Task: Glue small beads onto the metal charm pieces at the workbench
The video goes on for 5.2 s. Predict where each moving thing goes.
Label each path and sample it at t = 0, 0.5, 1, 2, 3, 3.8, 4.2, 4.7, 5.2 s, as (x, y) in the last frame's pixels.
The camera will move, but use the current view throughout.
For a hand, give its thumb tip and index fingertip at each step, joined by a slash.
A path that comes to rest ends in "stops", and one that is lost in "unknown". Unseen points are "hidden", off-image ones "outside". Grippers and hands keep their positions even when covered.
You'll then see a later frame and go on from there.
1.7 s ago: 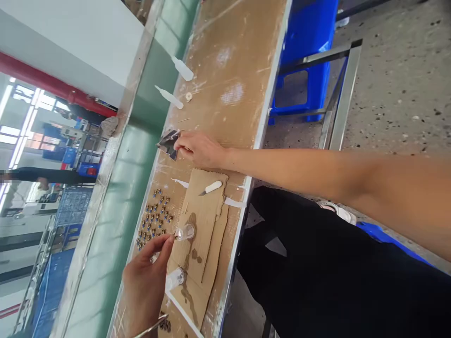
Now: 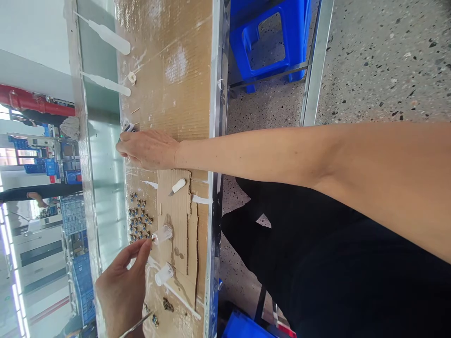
small metal charm: (153, 239) (150, 239) (153, 239) (151, 241) outside (183, 330) (185, 325) stops
left hand: (149, 243)/(145, 245) (148, 244)/(143, 246) (150, 243)/(146, 245) (150, 244)/(143, 245) outside outside (182, 332)/(184, 333) (183, 328)/(184, 329) (183, 327)/(184, 329)
right hand: (129, 156)/(126, 154) (132, 153)/(128, 155) (132, 153)/(128, 154) (131, 155)/(128, 155) (136, 166)/(127, 172) (134, 172)/(133, 168) (132, 175)/(129, 171) stops

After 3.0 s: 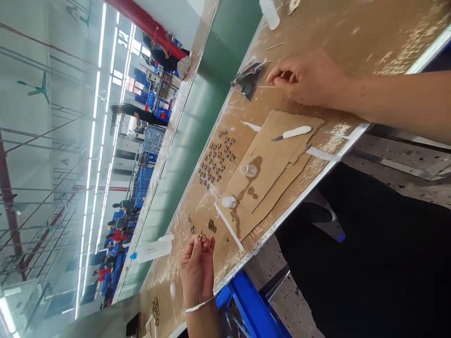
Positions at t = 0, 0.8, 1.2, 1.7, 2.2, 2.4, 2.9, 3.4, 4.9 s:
small metal charm: (200, 237) (223, 242) (225, 241) (226, 239) (226, 239) (227, 240) (227, 239) stops
left hand: (201, 239)/(201, 242) (221, 246)/(221, 249) (224, 243)/(221, 245) (226, 240)/(222, 243) (227, 240)/(222, 243) (226, 240)/(223, 243) stops

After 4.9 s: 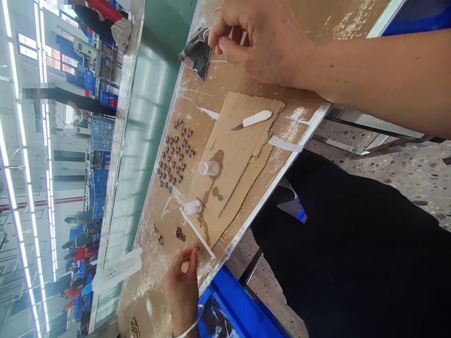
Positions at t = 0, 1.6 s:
small metal charm: (196, 248) (215, 321)
left hand: (196, 252)/(195, 255) (215, 333)/(210, 313)
right hand: (227, 44)/(207, 52) outside/(231, 321)

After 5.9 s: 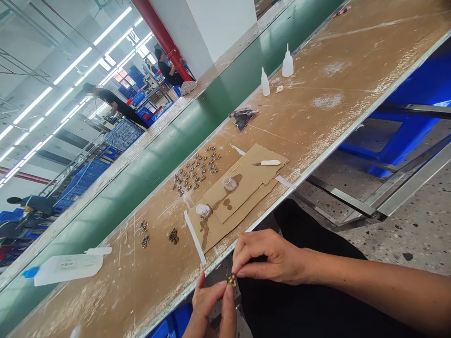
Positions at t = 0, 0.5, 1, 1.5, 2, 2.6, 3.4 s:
small metal charm: (232, 280) (233, 281) (208, 285) (207, 293) (219, 283) (229, 290) (231, 288)
right hand: (240, 278)/(234, 277) (241, 280)/(236, 278) (224, 284)/(213, 283) (219, 296)/(209, 296) (223, 282)/(218, 282) (238, 286)/(233, 287) (239, 284)/(235, 286)

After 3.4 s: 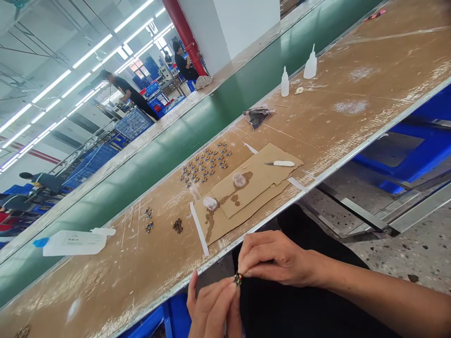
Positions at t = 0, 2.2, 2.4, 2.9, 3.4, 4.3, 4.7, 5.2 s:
small beaded metal charm: hidden hidden hidden hidden hidden hidden (145, 184) (147, 198)
right hand: (247, 275)/(242, 277) (278, 166)/(272, 162) (279, 165)/(273, 161) (279, 166)/(275, 163) (275, 171)/(273, 165) (275, 170)/(272, 163) (277, 171)/(275, 166) unknown

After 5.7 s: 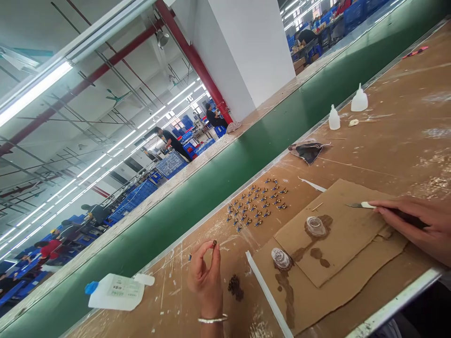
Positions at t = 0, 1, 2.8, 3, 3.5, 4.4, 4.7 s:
small beaded metal charm: (214, 243) (223, 217) hidden hidden hidden hidden hidden
left hand: (217, 251)/(212, 245) (221, 215)/(219, 217) (231, 289)/(230, 288) unknown
right hand: (381, 216)/(370, 204) (389, 206)/(370, 203) (396, 204)/(378, 200) (397, 201)/(378, 198) (406, 201)/(385, 199) (398, 207)/(384, 203) (399, 208)/(383, 203)

